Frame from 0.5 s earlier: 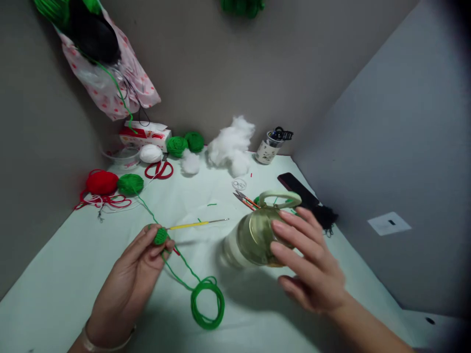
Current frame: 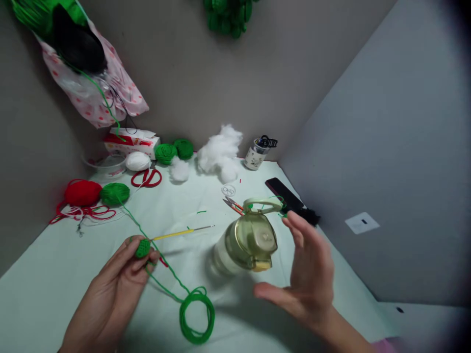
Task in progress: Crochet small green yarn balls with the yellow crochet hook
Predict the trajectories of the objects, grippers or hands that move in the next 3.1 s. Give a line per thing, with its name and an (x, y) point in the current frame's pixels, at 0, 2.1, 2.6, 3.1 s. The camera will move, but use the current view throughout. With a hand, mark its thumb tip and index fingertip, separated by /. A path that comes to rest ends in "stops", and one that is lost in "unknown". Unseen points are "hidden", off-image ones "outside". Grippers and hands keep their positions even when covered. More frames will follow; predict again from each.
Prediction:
black smartphone: (283, 194) (289, 162) (287, 169) (288, 162)
right hand: (253, 289)/(294, 222) (286, 155)/(308, 148) (295, 148)/(303, 147) (280, 163)/(284, 162)

